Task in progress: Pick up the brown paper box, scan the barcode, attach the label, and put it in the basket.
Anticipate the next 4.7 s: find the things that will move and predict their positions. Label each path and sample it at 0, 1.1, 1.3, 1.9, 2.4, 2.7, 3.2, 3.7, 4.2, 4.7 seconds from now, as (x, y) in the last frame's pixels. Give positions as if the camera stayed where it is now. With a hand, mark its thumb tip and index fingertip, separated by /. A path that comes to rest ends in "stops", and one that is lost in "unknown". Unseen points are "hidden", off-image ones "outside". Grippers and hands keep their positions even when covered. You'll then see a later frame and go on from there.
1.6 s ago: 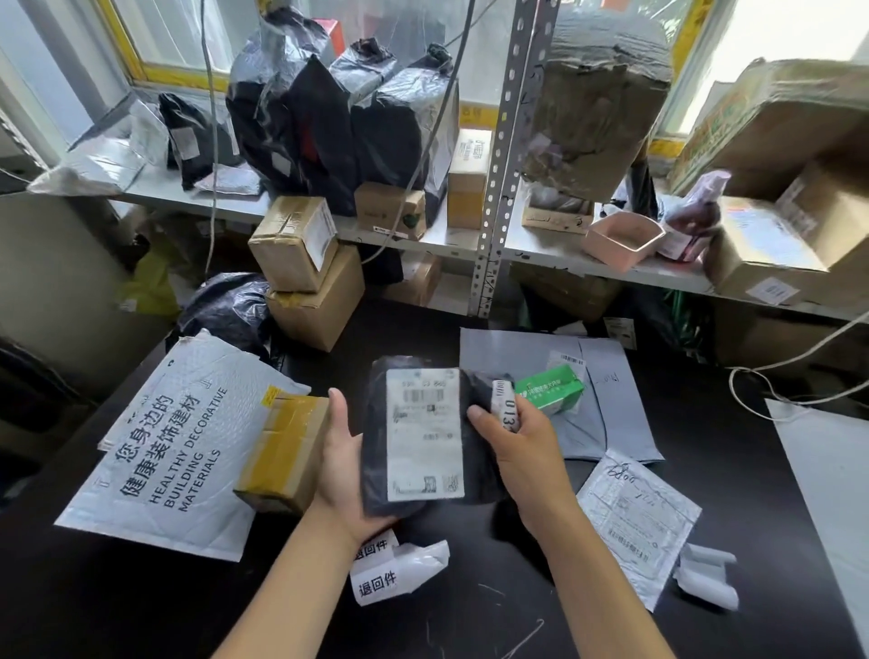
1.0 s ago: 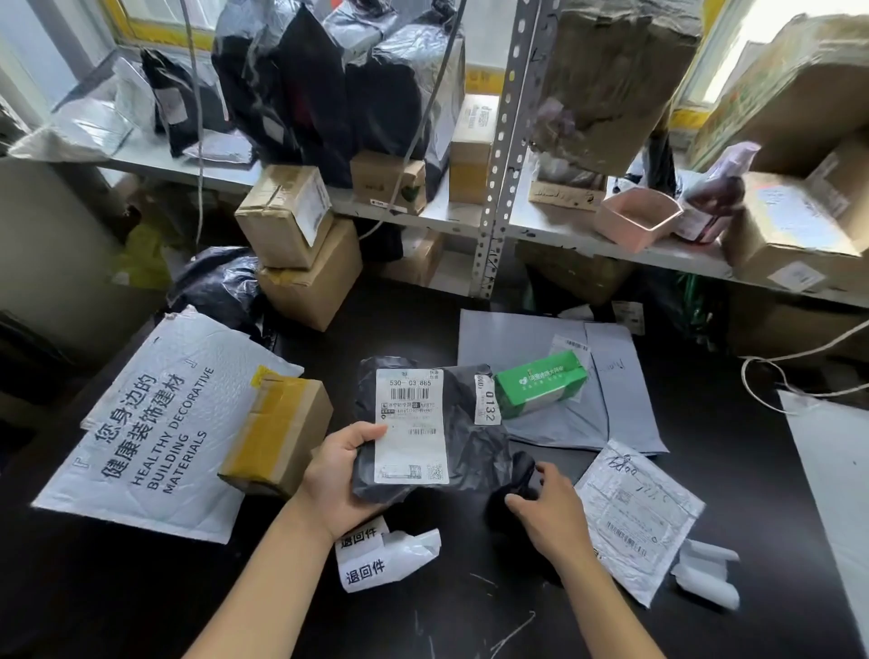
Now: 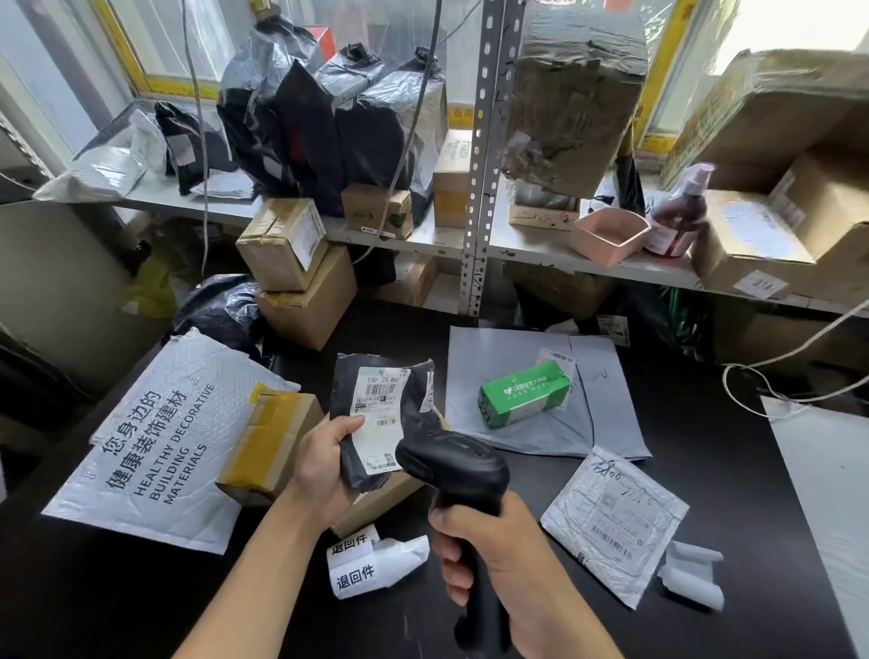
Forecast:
black plastic parcel: (384, 419) (383, 421) (380, 447) (339, 528) (229, 595) (311, 609) (366, 639) stops
black barcode scanner: (471, 510) (488, 516) (509, 494) (492, 510) (480, 541) stops
white strip of return labels: (376, 563) (376, 563) (376, 563) (376, 563) (384, 566) (426, 562) (417, 577) (370, 614) (393, 624) (429, 618)
left hand: (363, 417)/(385, 400) (358, 418)/(377, 404) (349, 445)/(370, 432) (298, 536)/(321, 512) (186, 604)/(215, 574) (267, 612)/(296, 593) (315, 554)/(318, 535) (376, 589)/(376, 570) (406, 569)/(408, 569) (446, 556)/(441, 541)
right hand: (429, 524)/(442, 530) (449, 522)/(462, 524) (493, 512)/(494, 497) (482, 520)/(496, 488) (368, 577)/(361, 557) (429, 573)/(428, 568) (411, 574)/(420, 571) (384, 578)/(407, 547) (417, 591)/(420, 587) (438, 547)/(430, 563)

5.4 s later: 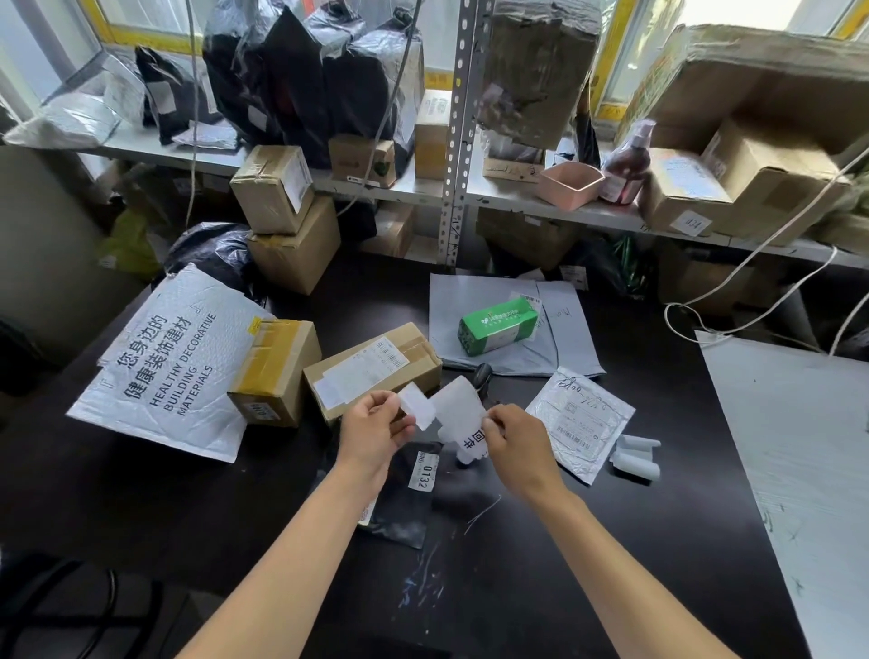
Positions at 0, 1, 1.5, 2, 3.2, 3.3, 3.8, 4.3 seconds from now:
black plastic parcel: (396, 496) (396, 496) (396, 496) (396, 496) (374, 465) (383, 463) (634, 540) outside
white strip of return labels: (460, 419) (488, 482) stops
small white return sticker: (415, 405) (361, 455) (343, 477) (351, 506) (358, 493) (371, 495) (624, 583) outside
left hand: (394, 398)/(402, 399) (340, 464)/(359, 426) (326, 471)/(332, 474) (344, 494)/(334, 493) (336, 488)/(320, 474) (353, 487)/(343, 473) (625, 605)/(648, 553) outside
right hand: (489, 419)/(482, 428) (372, 440)/(365, 444) (356, 479)/(359, 472) (369, 507)/(371, 514) (381, 477)/(426, 476) (395, 487)/(428, 475) (669, 564)/(695, 544) outside

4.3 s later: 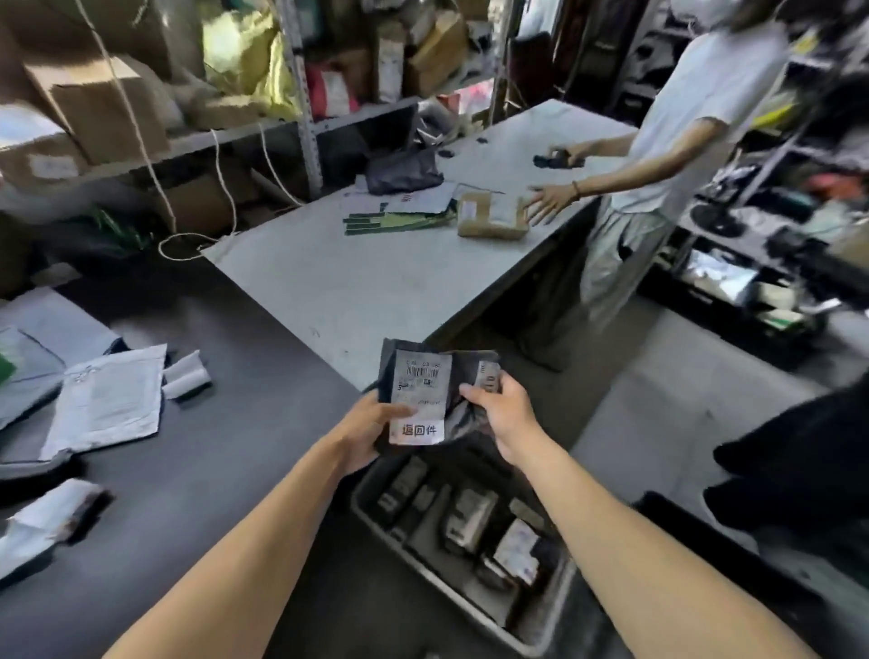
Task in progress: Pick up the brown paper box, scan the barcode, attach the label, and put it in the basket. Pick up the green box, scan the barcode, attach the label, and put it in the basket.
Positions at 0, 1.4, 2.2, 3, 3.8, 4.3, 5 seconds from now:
black plastic parcel: (434, 394) (429, 461) (442, 470) (444, 465) hidden hidden hidden
small white return sticker: (417, 431) (411, 480) (429, 491) hidden hidden hidden hidden
left hand: (410, 420)/(421, 393) (405, 464)/(408, 457) (422, 472)/(429, 470) (435, 475)/(435, 449) (406, 525)/(392, 454) outside outside
right hand: (459, 392)/(466, 380) (437, 473)/(445, 472) (449, 477)/(457, 478) (458, 488)/(465, 474) (407, 526)/(400, 449) outside outside

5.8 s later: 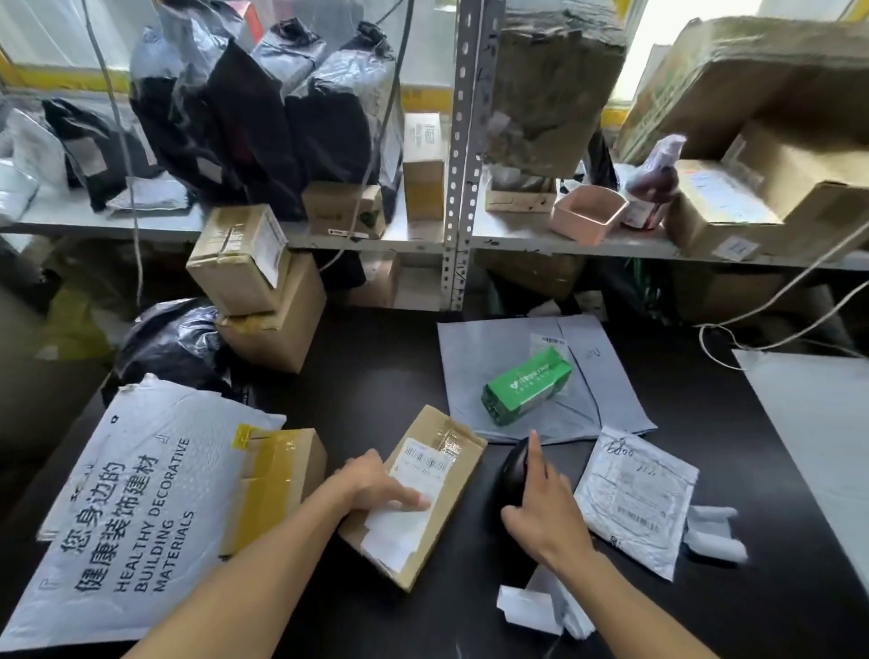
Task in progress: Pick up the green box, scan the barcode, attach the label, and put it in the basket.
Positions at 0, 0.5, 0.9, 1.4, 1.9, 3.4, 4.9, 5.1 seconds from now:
black barcode scanner: (513, 476) (519, 462) (501, 413) (504, 412) (499, 445) (535, 582) stops
white strip of return labels: (546, 605) (546, 605) (546, 605) (546, 605) (546, 605) (553, 636) (442, 602) (451, 602)
long brown paper box: (413, 495) (453, 491) (397, 371) (382, 356) (402, 475) (399, 541) (404, 594) (404, 594)
left hand: (436, 501)/(376, 468) (441, 490)/(421, 477) (402, 379)/(354, 344) (386, 365)/(335, 333) (383, 451)/(390, 456) (476, 554)/(459, 511) (412, 487)/(399, 470) (422, 471)/(410, 463)
right hand: (511, 507)/(536, 428) (506, 496)/(544, 424) (474, 414)/(476, 353) (477, 407)/(476, 348) (504, 471)/(494, 390) (571, 624)/(581, 612) (433, 493)/(436, 510) (439, 486)/(438, 499)

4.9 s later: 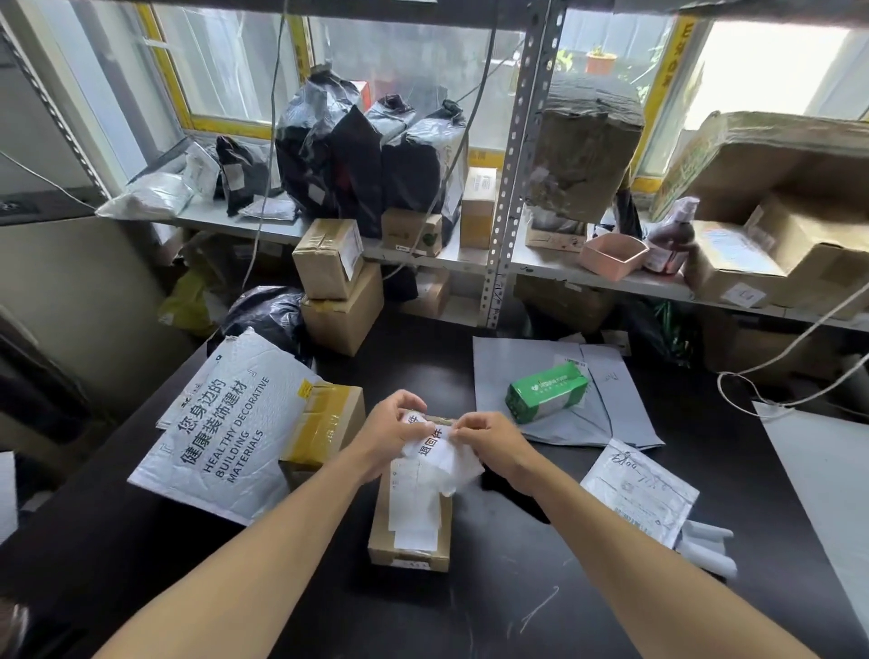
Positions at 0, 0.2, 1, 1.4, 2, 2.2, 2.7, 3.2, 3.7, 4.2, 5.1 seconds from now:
white strip of return labels: (445, 458) (452, 459) (505, 470) (528, 464) (530, 546) stops
long brown paper box: (413, 505) (413, 505) (413, 505) (413, 505) (413, 505) (413, 505) (413, 505) (413, 505) (413, 494) (447, 486) hidden
small white return sticker: hidden hidden hidden (492, 411) (464, 411) (439, 428) (413, 502) (416, 538) (412, 539) (435, 546) outside
left hand: (433, 429)/(425, 415) (443, 422)/(434, 411) (504, 424)/(499, 435) (492, 403)/(496, 411) (462, 414)/(451, 415) (439, 433)/(430, 422) (411, 491)/(407, 471) (414, 523)/(405, 510) (412, 525)/(371, 456) (428, 548)/(429, 449) outside
right hand: (449, 435)/(449, 445) (455, 433)/(452, 440) (507, 428)/(498, 440) (545, 440)/(545, 454) (472, 408)/(476, 410) (443, 420)/(446, 423) (425, 497)/(428, 481) (427, 524)/(429, 519) (416, 539)/(439, 516) (445, 537)/(464, 532) outside

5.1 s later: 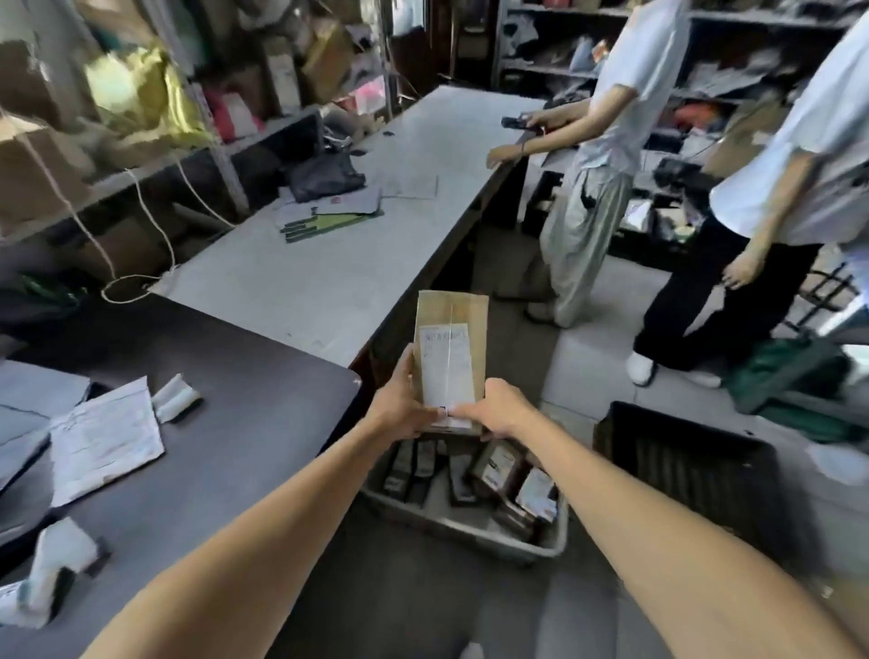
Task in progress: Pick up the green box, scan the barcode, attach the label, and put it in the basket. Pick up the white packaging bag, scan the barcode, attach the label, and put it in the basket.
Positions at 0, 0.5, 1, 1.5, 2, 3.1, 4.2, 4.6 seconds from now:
long brown paper box: (449, 360) (458, 384) (433, 441) (426, 456) (437, 432) hidden hidden hidden
small white return sticker: (449, 414) (457, 419) (435, 469) (427, 481) (438, 450) hidden hidden hidden
left hand: (454, 415)/(423, 341) (457, 417)/(439, 371) (432, 470)/(413, 442) (426, 485)/(409, 449) (444, 444)/(435, 422) (155, 556)/(51, 506) outside outside
right hand: (445, 409)/(468, 402) (445, 439)/(463, 424) (431, 474)/(439, 466) (430, 490)/(445, 464) (472, 443)/(465, 419) (211, 464)/(181, 386) outside outside

